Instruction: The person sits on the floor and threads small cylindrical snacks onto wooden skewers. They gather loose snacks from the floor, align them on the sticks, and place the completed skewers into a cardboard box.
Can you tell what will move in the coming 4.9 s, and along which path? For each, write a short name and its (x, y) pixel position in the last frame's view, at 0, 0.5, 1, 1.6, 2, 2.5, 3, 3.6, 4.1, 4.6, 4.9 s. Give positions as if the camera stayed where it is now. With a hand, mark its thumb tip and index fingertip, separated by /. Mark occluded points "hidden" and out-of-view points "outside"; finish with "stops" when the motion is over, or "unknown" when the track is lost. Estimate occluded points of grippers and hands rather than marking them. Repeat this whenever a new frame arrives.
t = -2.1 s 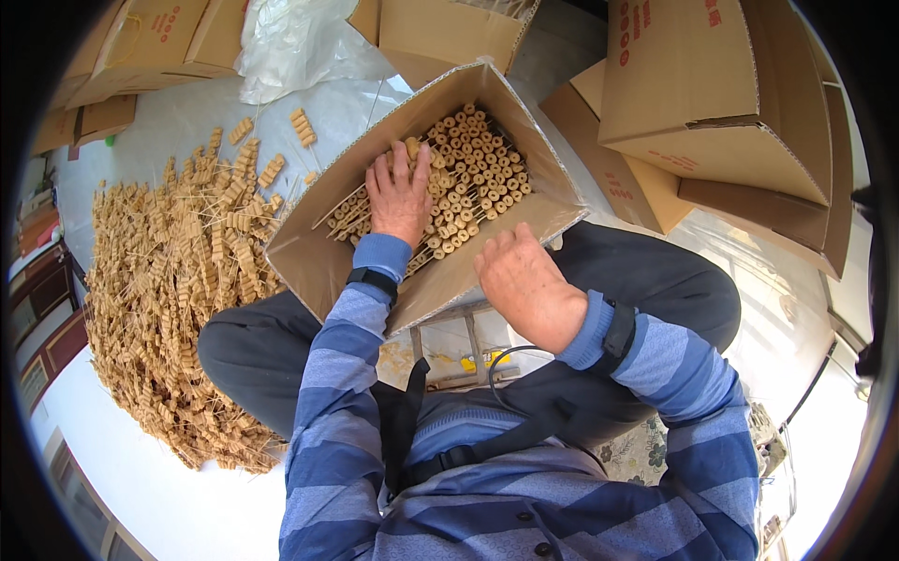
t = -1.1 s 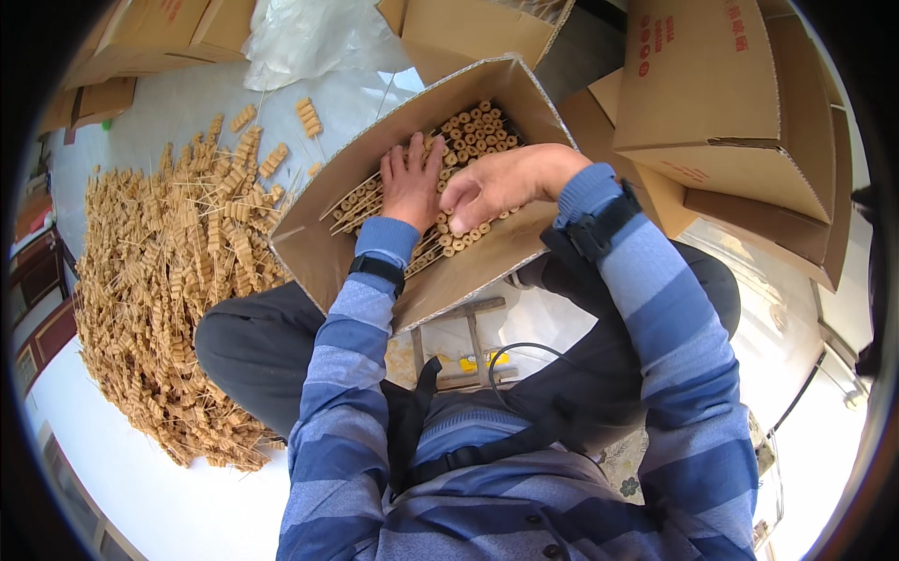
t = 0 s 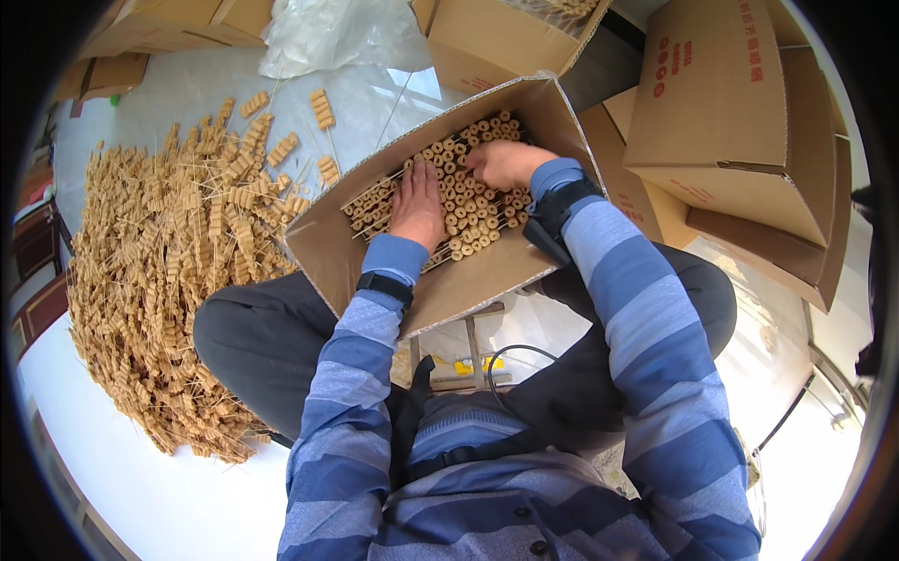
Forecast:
bunch of snack skewers: hidden hidden (306, 298) (306, 298) (306, 298) (308, 273) (313, 275) (260, 285) (285, 238) (199, 286) (103, 276)
left hand: (437, 203)/(426, 167) (223, 349)/(204, 315) (355, 393)/(353, 388) (347, 329)/(341, 327) (351, 289)/(352, 295) (336, 276)/(333, 277) (350, 281)/(351, 279) (299, 289)/(305, 286) (315, 248)/(320, 251) (269, 309)/(279, 306) (217, 295)/(218, 289)
right hand: (485, 176)/(471, 171) (491, 222)/(510, 207) (492, 207)/(518, 193) (441, 224)/(468, 217) (447, 251)/(466, 236) (474, 249)/(490, 237) (473, 255)/(485, 244) (472, 266)/(481, 255) (479, 272)/(488, 259) (208, 272)/(211, 244) (171, 288)/(188, 279)

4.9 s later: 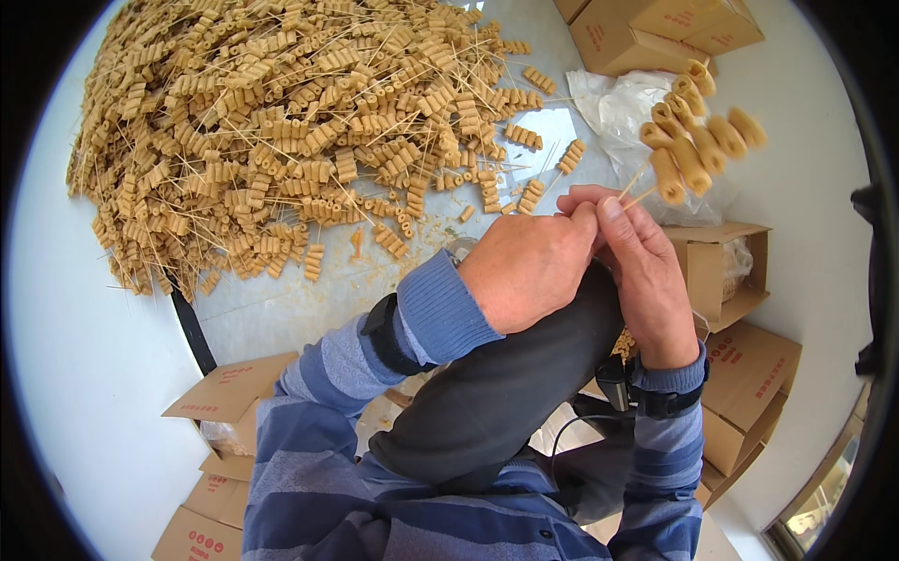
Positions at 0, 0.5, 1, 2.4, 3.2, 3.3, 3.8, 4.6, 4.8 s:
bunch of snack skewers: (691, 143) (701, 160) (672, 144) (678, 147) (733, 428) (708, 447) (652, 509) (616, 519) (617, 501)
left hand: (582, 247)/(571, 236) (425, 120)/(407, 118) (415, 141)/(428, 158) (418, 131)/(416, 138) (583, 452)/(584, 404) (591, 441)/(591, 361) (592, 478)/(622, 414) (539, 466)/(615, 424) (505, 429)/(577, 392)
right hand: (607, 201)/(574, 194) (663, 195)/(625, 183) (624, 176)/(586, 180) (630, 164)/(602, 156) (669, 413)/(636, 416) (644, 433)/(612, 434) (594, 488)/(552, 470) (577, 499)/(522, 480) (600, 480)/(555, 464)

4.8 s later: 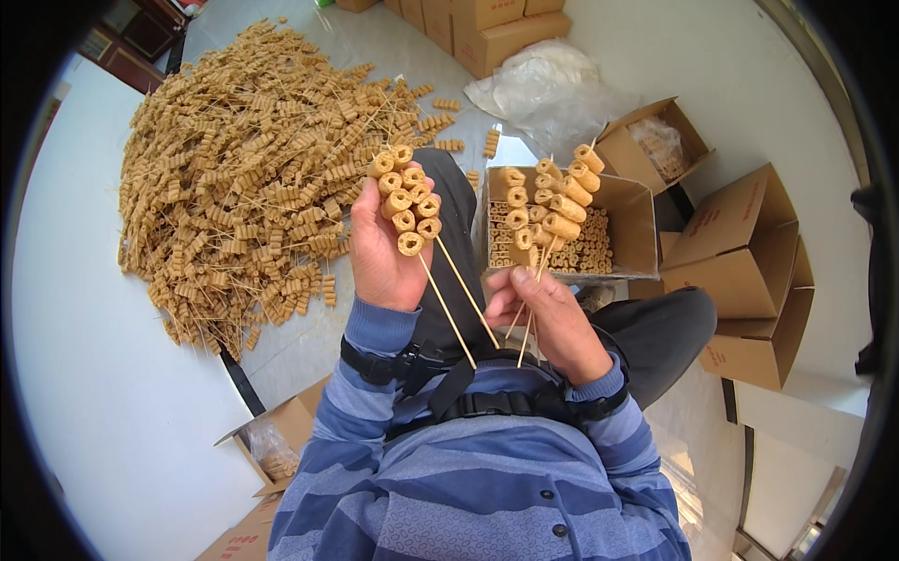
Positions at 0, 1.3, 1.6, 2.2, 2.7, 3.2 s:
bunch of snack skewers: (478, 217) (472, 232) (463, 228) (442, 229) (444, 236) (458, 243)
left hand: (363, 183)/(399, 161) (404, 216)/(453, 196) (387, 207)/(437, 189) (365, 211)/(410, 181) (373, 212)/(427, 186) (396, 212)/(452, 194)
right hand: (520, 267)/(486, 282) (494, 279)/(478, 288) (519, 272)/(515, 280) (511, 281)/(494, 307) (500, 287)/(485, 309) (506, 289)/(493, 313)

